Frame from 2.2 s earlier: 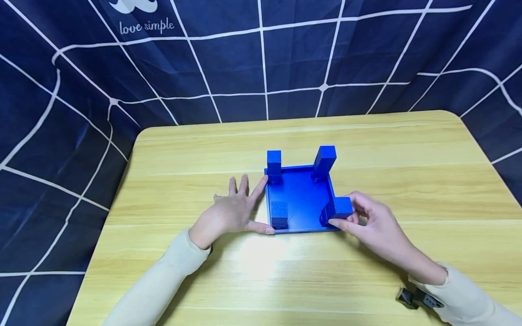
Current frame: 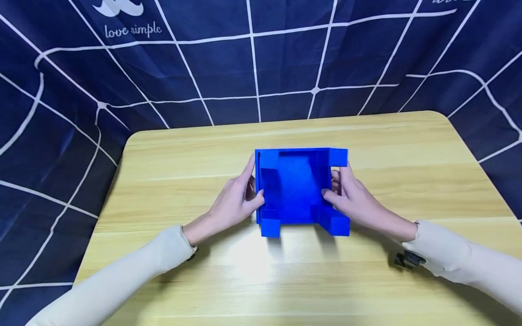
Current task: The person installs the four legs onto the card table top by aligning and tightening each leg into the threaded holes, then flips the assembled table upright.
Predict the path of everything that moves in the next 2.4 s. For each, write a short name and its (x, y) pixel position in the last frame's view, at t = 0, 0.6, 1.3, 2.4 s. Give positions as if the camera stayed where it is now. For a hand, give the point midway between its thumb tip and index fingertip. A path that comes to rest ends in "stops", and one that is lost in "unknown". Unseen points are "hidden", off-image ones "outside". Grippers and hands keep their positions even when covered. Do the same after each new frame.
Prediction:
left hand: (267, 172) (260, 178) (261, 175) (264, 186)
right hand: (334, 184) (341, 170) (341, 171) (345, 183)

